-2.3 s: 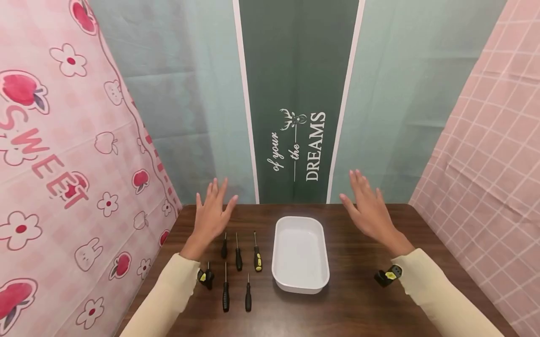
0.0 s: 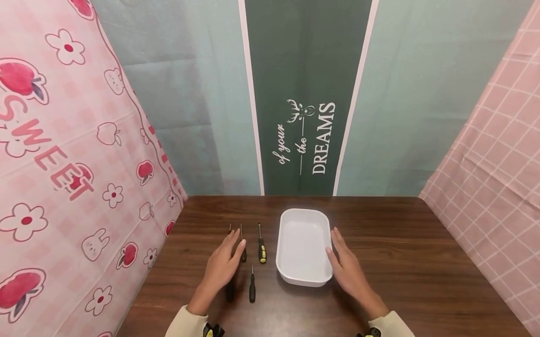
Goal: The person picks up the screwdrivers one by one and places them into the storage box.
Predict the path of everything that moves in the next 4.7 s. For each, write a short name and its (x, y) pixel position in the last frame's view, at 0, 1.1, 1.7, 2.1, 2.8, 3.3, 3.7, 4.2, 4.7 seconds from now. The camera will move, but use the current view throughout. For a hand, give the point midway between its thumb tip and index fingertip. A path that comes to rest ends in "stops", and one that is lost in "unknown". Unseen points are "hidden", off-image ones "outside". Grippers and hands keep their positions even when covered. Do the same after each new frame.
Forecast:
long black screwdriver: (230, 288) (230, 288) (230, 288) (231, 281) stops
left hand: (246, 238) (230, 259) (232, 275) (234, 280) stops

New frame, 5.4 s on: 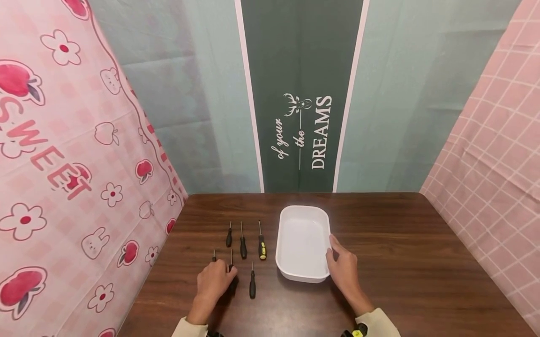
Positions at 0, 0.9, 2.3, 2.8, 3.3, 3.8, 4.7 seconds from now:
long black screwdriver: (231, 272) (239, 260) (261, 250) (267, 248) (272, 249) (276, 248) (280, 248)
left hand: (233, 277) (240, 268) (263, 256) (270, 255) (274, 255) (278, 256) (283, 255)

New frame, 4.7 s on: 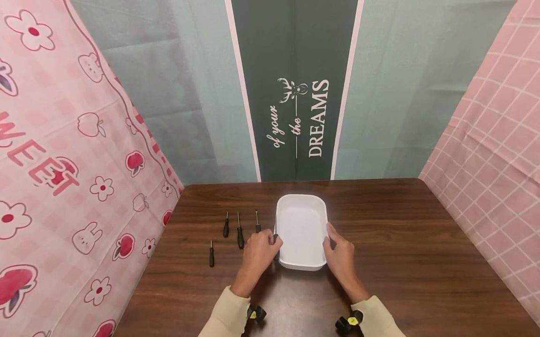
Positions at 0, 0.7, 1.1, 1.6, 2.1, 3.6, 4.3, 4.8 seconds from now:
long black screwdriver: (276, 238) (281, 237) (283, 237) (286, 237) (287, 237) (291, 240) (293, 240) (296, 239)
left hand: (279, 245) (284, 244) (286, 243) (289, 243) (291, 243) (295, 246) (296, 245) (299, 244)

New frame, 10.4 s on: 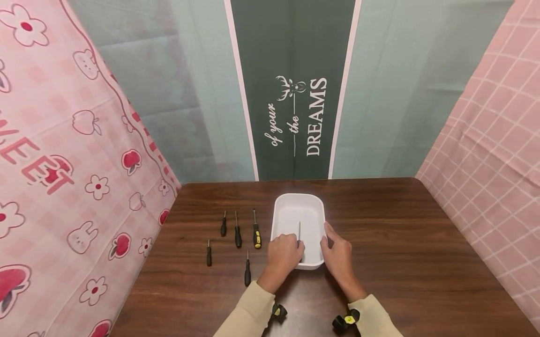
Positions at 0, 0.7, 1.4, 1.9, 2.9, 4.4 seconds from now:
left hand: (303, 248) (303, 246) (299, 246) (293, 248) (286, 251) (269, 257)

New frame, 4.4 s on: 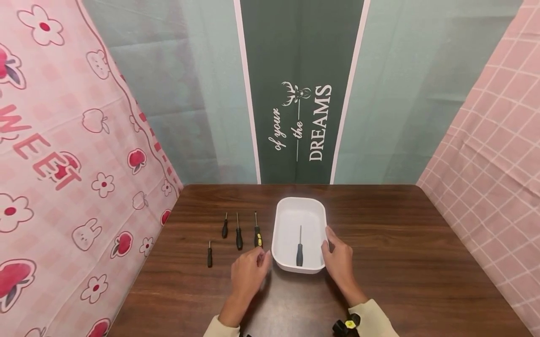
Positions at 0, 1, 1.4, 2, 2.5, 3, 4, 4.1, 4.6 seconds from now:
short black screwdriver: hidden hidden hidden hidden (251, 265) (250, 265) (253, 260) (254, 259) (259, 253)
left hand: (271, 260) (261, 266) (261, 271) (259, 273) (257, 276) (255, 278) (258, 273) (258, 270) (263, 263)

